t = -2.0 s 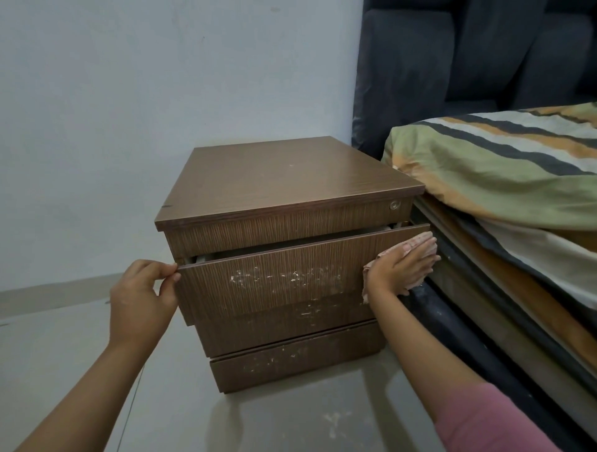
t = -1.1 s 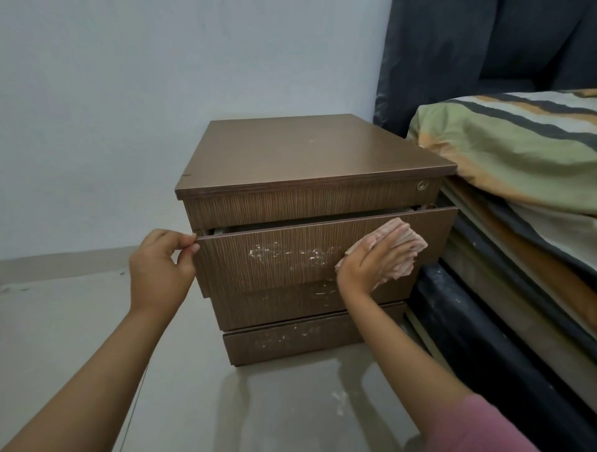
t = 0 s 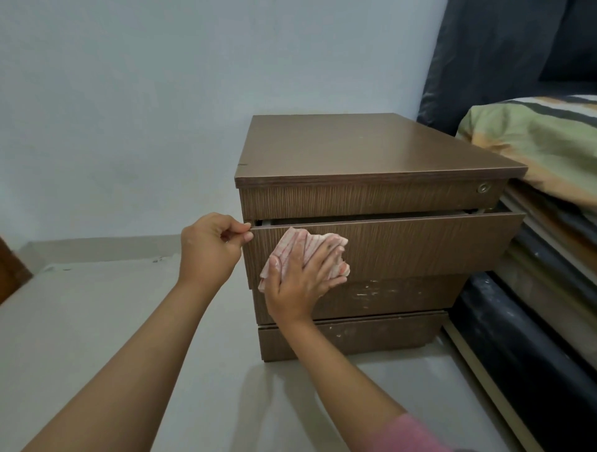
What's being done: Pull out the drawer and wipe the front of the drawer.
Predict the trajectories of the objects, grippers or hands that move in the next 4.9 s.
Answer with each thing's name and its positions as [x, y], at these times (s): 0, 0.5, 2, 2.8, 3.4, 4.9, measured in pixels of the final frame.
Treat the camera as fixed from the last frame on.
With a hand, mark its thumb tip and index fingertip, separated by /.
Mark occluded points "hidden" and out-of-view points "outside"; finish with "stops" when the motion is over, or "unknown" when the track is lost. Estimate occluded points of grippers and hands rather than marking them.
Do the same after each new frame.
pink and white checked rag: [306, 258] [307, 245] [390, 251] [383, 260] [355, 284] [370, 290]
brown wood-grain drawer: [362, 298] [362, 298] [362, 298] [362, 298] [366, 305] [369, 318]
left hand: [250, 232]/[248, 226] [244, 232]/[247, 227] [241, 223]/[247, 217] [260, 279]/[257, 267] [255, 285]/[257, 278] [254, 293]/[255, 290]
right hand: [278, 253]/[305, 227] [284, 233]/[319, 212] [374, 237]/[407, 222] [369, 255]/[394, 233] [345, 276]/[372, 256] [355, 282]/[367, 267]

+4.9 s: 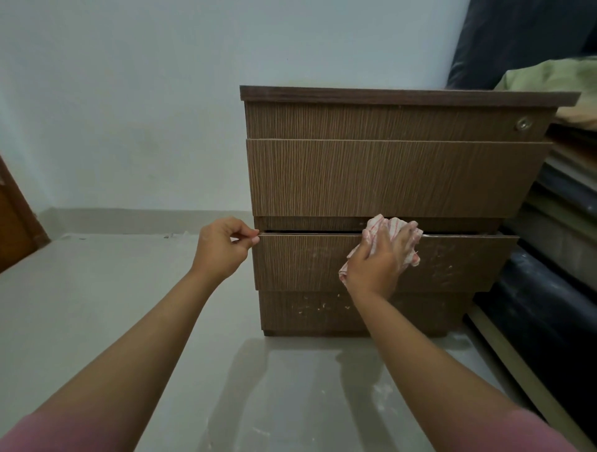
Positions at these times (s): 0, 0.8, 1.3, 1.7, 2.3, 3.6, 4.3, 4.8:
pink and white checked rag: [384, 245] [448, 253] [475, 253] [491, 253] [437, 282] [386, 269] [354, 254] [368, 268]
right hand: [368, 234]/[382, 221] [435, 233]/[446, 221] [465, 233]/[477, 221] [486, 234]/[502, 221] [454, 270]/[480, 277] [363, 261]/[398, 248] [330, 244]/[368, 230] [349, 255]/[387, 249]

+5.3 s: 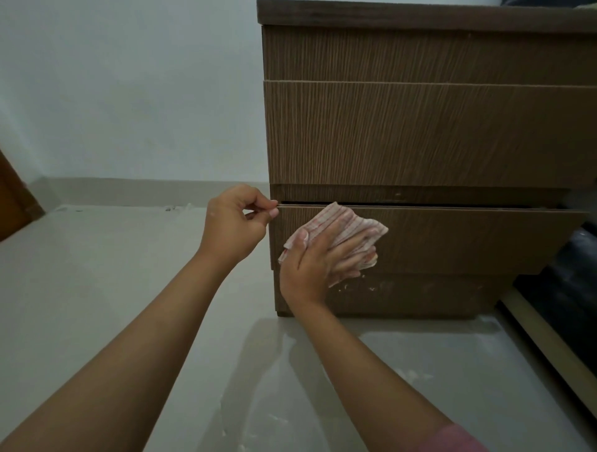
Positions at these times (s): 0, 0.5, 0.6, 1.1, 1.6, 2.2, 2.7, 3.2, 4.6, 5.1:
pink and white checked rag: [336, 240] [372, 229] [360, 223] [318, 247] [344, 232] [343, 256] [427, 227] [433, 224] [353, 286] [317, 294]
brown wood-grain drawer with white interior: [392, 294] [392, 294] [392, 294] [392, 294] [392, 294] [392, 294] [392, 294] [392, 294] [394, 292] [406, 316]
left hand: [274, 208]/[274, 207] [276, 209]/[274, 205] [276, 210]/[275, 206] [276, 209]/[273, 205] [273, 210]/[271, 204] [272, 208]/[271, 207] [271, 205]/[272, 204] [272, 200]/[272, 199] [274, 271]/[276, 266] [269, 296]/[275, 292]
right hand: [304, 231]/[346, 214] [348, 215]/[396, 204] [333, 207]/[382, 194] [285, 242]/[322, 222] [317, 216]/[363, 206] [313, 248]/[352, 231] [399, 218]/[445, 201] [407, 208]/[458, 200] [342, 275]/[370, 260] [286, 279]/[319, 267]

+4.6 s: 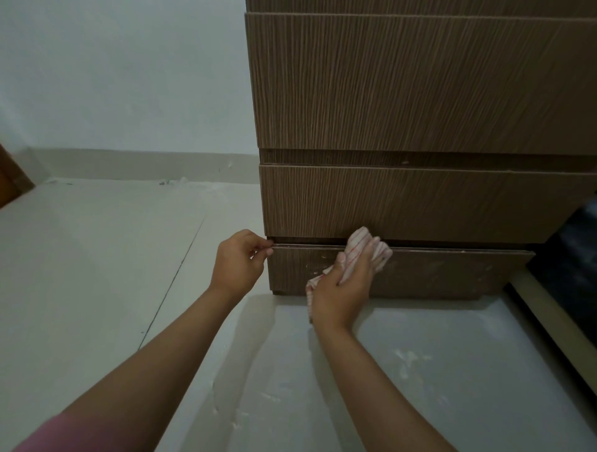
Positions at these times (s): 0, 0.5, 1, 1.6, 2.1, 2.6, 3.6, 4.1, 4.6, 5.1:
pink and white checked rag: [353, 266] [313, 274] [340, 282] [406, 282] [404, 290] [425, 291] [521, 291] [505, 295] [469, 319] [436, 305]
brown wood-grain drawer with white interior: [396, 272] [409, 299] stops
left hand: [268, 249]/[269, 244] [261, 275]/[267, 271] [263, 276]/[266, 270] [261, 275]/[264, 269] [261, 275]/[264, 270] [263, 276]/[265, 271] [267, 277]/[270, 270] stops
right hand: [340, 253]/[372, 238] [280, 257]/[316, 245] [309, 260]/[339, 244] [382, 267]/[425, 258] [390, 276]/[392, 258] [411, 283]/[429, 265] [510, 279]/[537, 265] [509, 283]/[553, 286] [490, 307]/[514, 318] [421, 295]/[458, 290]

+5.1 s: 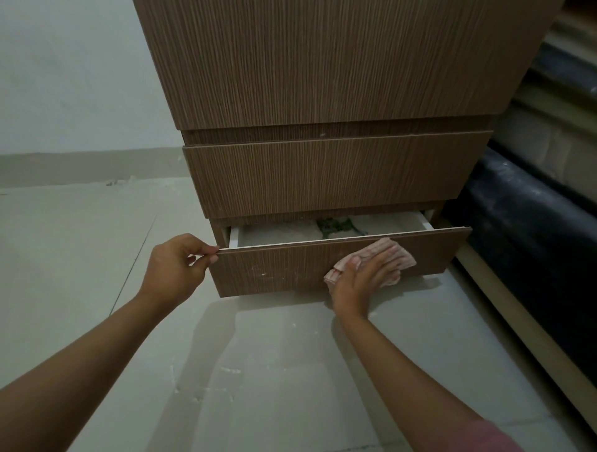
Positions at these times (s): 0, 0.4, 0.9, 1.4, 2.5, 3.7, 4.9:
pink and white checked rag: [371, 264] [393, 264] [335, 273] [301, 256] [239, 279] [344, 244] [323, 253]
brown wood-grain drawer with white interior: [340, 262] [341, 262] [345, 261] [345, 261] [347, 260] [337, 242] [341, 241]
left hand: [214, 255]/[216, 249] [214, 254]/[215, 248] [214, 255]/[215, 249] [210, 256]/[212, 248] [205, 256]/[211, 247] [208, 231]/[213, 226] [236, 243]/[231, 225]
right hand: [357, 256]/[390, 248] [383, 249]/[418, 247] [323, 263]/[359, 256] [279, 249]/[318, 237] [223, 273]/[263, 262] [333, 229]/[365, 220] [327, 241]/[352, 220]

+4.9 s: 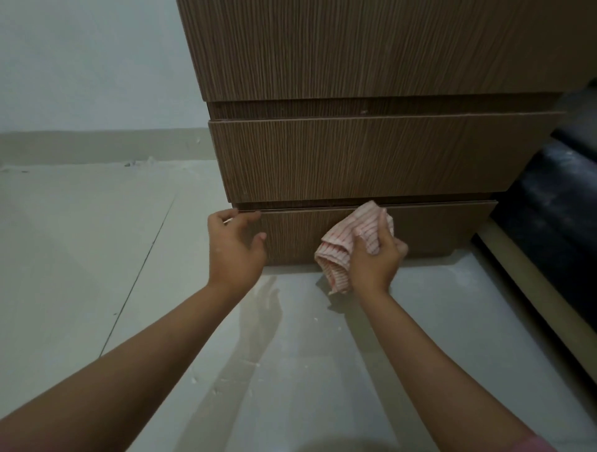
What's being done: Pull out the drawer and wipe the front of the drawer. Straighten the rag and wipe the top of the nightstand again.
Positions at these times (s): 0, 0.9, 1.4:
pink and white checked rag: [353, 245] [292, 241] [349, 80]
left hand: [262, 231]/[256, 211] [281, 205]/[306, 183] [319, 36]/[352, 2]
right hand: [358, 233]/[386, 211] [313, 228]/[348, 171] [380, 79]/[399, 43]

